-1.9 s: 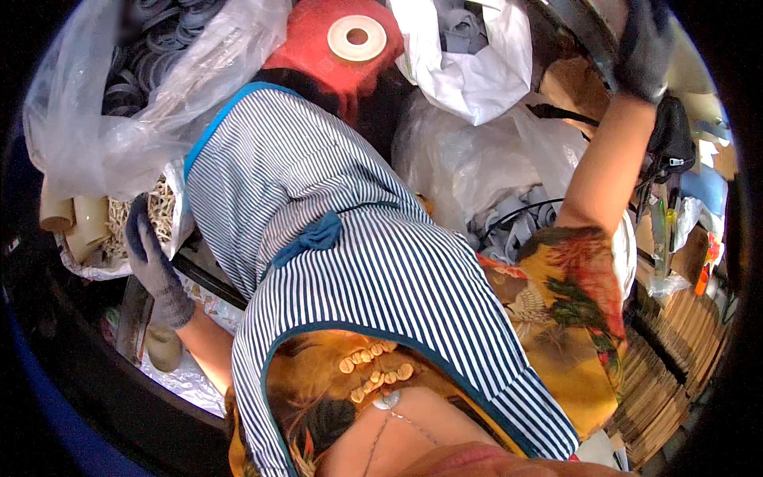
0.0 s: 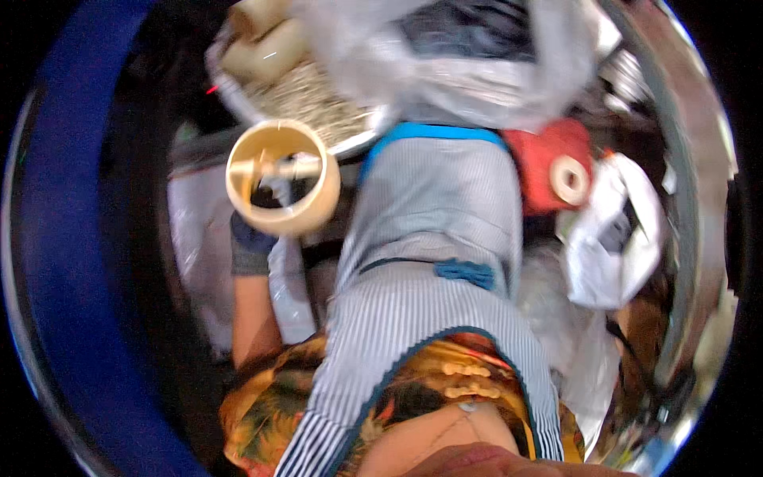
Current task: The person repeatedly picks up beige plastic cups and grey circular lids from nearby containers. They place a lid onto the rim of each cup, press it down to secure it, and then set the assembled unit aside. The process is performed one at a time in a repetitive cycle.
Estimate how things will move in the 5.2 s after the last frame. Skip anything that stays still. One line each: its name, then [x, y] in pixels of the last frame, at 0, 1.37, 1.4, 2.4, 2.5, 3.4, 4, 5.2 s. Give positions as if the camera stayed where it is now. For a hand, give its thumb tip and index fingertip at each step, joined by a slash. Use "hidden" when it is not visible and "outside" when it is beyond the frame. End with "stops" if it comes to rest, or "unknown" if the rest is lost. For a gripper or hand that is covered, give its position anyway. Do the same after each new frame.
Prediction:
beige plastic cup: [283, 176] [438, 155] [441, 159] [423, 169] [433, 174] [447, 193] stops
grey jug top with handle: hidden [563, 149] [563, 149] [563, 149] [563, 149] [477, 127] [477, 137] [443, 138]
left hand: [264, 196]/[271, 182] [460, 214]/[468, 166] [462, 219]/[472, 171] [399, 123]/[438, 123] [402, 124]/[432, 124] [454, 151]/[458, 126] [448, 158]/[471, 125] [426, 145]/[421, 124]
right hand: [527, 302]/[527, 297] [448, 236]/[485, 147] [449, 236]/[486, 149] [524, 187]/[540, 152] [565, 178]/[602, 163] [518, 122]/[511, 128] [509, 140]/[507, 137] [560, 160]/[576, 148]

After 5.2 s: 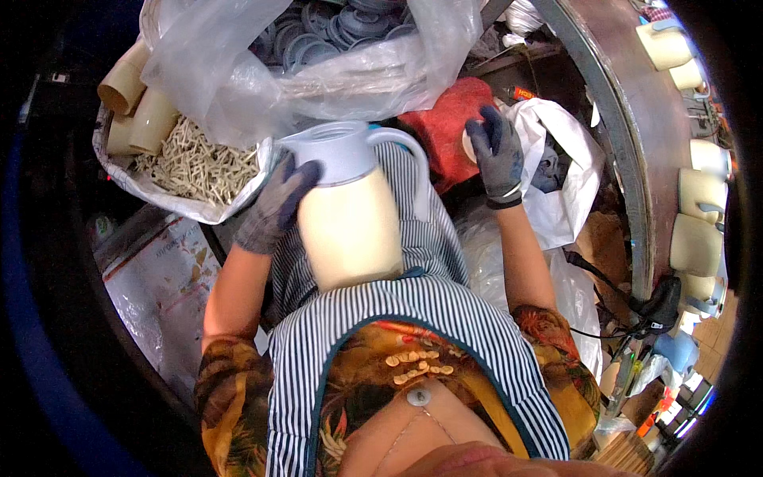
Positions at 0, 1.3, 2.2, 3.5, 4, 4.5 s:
beige plastic cup: [349, 229] [481, 118] [303, 156] [261, 118] [271, 176] [301, 192]
grey jug top with handle: [334, 151] [500, 104] [230, 200] [205, 190] [224, 254] [228, 250]
grey circular lid: hidden hidden hidden [387, 51] [413, 168] [413, 164]
round beige tool with a center hole: [476, 143] [523, 51] [479, 141] stops
left hand: [317, 168]/[309, 143] [494, 141]/[474, 64] [241, 204]/[220, 177] [210, 171]/[191, 151] [213, 230]/[205, 207] [239, 231]/[215, 207]
right hand: [468, 129]/[483, 109] [538, 37]/[545, 18] [409, 64]/[417, 39] [416, 56]/[426, 52] [421, 187]/[419, 151] [416, 153]/[421, 125]

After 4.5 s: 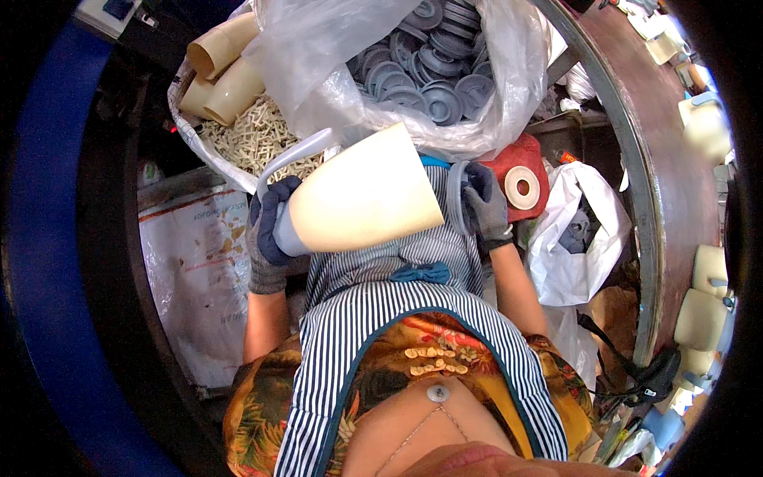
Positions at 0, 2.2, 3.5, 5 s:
beige plastic cup: hidden hidden [203, 245] [279, 202]
grey jug top with handle: hidden hidden [476, 185] [514, 177]
left hand: [299, 211]/[285, 183] [364, 209]/[372, 181] [441, 193]/[453, 185] [255, 220]/[236, 193]
right hand: [465, 188]/[473, 165] [505, 316]/[506, 314] [521, 275]/[549, 230] [382, 255]/[397, 171]

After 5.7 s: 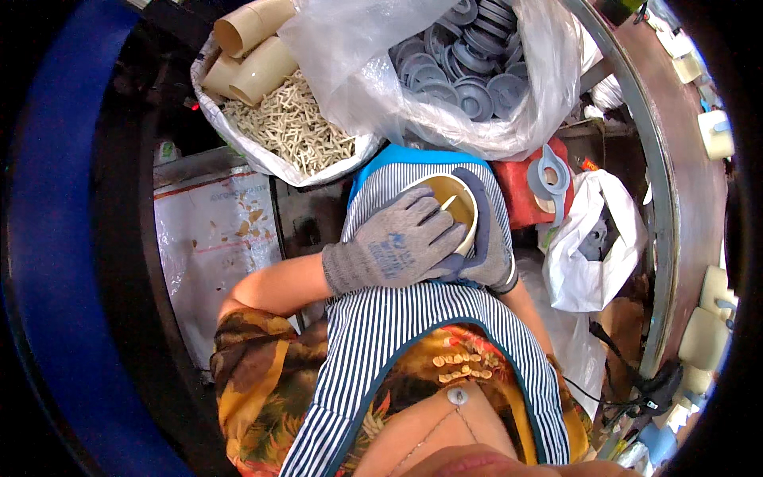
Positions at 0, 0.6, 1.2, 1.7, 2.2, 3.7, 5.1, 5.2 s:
beige plastic cup: [441, 215] [427, 222] [443, 227] [442, 221] [441, 220] [555, 184] hidden hidden
grey jug top with handle: [550, 178] [550, 178] [552, 175] [485, 151] [479, 155] [588, 151] [589, 179] [580, 171]
round beige tool with a center hole: [548, 198] [548, 198] hidden hidden hidden [573, 238] [596, 242] [583, 218]
left hand: [444, 269]/[459, 232] [331, 121]/[334, 97] [451, 175]/[461, 162] [435, 133]/[463, 156] [453, 137]/[475, 148] [565, 188]/[562, 113] [584, 210]/[591, 157] [567, 200]/[571, 151]
right hand: [438, 275]/[464, 180] [461, 265]/[463, 165] [549, 196]/[575, 183] [524, 155]/[513, 148] [515, 157]/[507, 147] [582, 231]/[588, 219] [612, 237]/[613, 228] [580, 214]/[594, 204]

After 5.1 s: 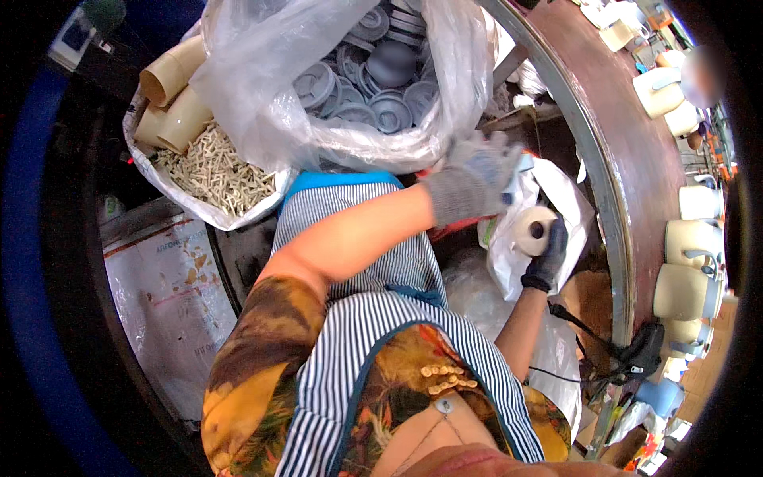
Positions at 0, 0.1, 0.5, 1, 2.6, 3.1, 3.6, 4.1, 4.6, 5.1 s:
beige plastic cup: hidden hidden [315, 178] [247, 208] [385, 245] [645, 225] [672, 169] [672, 169] [672, 169] hidden
grey jug top with handle: [507, 173] [495, 168] [222, 200] [194, 250] [333, 285] [712, 262] [722, 165] hidden hidden hidden
grey circular lid: hidden hidden hidden hidden [450, 243] [591, 220] hidden hidden hidden hidden
round beige tool with a center hole: [535, 230] [517, 209] [478, 182] stops
clear plastic bag of grey lids: [352, 78] [352, 78] [352, 78] [352, 78] [352, 78] [352, 78] [360, 54] [334, 56] [337, 47] [358, 86]
left hand: [511, 204]/[511, 150] [490, 197]/[488, 148] [230, 194]/[225, 170] [180, 252]/[187, 238] [331, 312]/[355, 286] [406, 195]/[398, 100] [245, 44]/[244, 37] [209, 9]/[209, 8] outside [279, 28]/[287, 21]
right hand: [551, 221]/[552, 212] [514, 207]/[527, 193] [468, 189]/[470, 168] [302, 94]/[298, 78] [431, 221]/[426, 196] [652, 273]/[666, 265] [516, 146]/[534, 116] outside outside [392, 6]/[388, 4]

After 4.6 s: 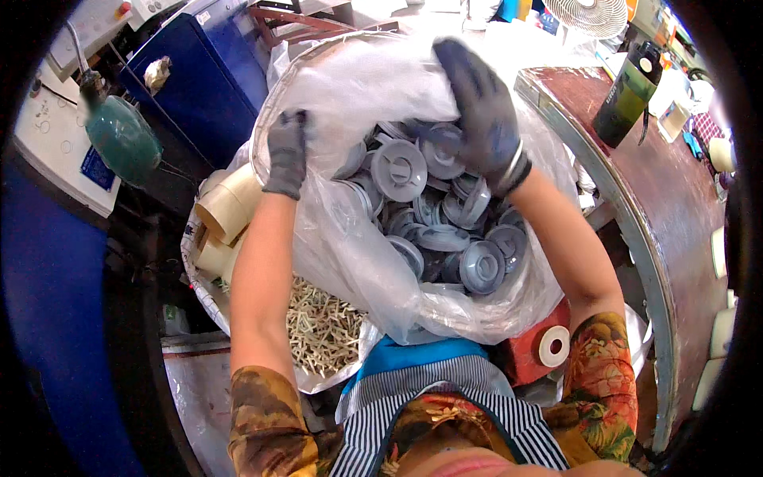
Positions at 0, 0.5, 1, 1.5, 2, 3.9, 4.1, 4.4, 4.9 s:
clear plastic bag of grey lids: [423, 203] [445, 246] [443, 257] [454, 228] [447, 216] [418, 204] [419, 211] [426, 210] [438, 209]
left hand: [312, 117]/[310, 110] [364, 195]/[369, 177] [362, 215]/[366, 199] [444, 134]/[442, 103] [392, 83]/[378, 79] [393, 288]/[385, 264] [353, 307]/[348, 295] [384, 256]/[371, 255] [377, 288]/[376, 280]
right hand: [419, 130]/[433, 56] [486, 163]/[479, 154] [488, 215]/[474, 209] [481, 96]/[472, 88] [509, 118]/[509, 101] [417, 316]/[397, 305] [415, 323]/[398, 310] [455, 331]/[447, 310] [471, 322]/[469, 306]

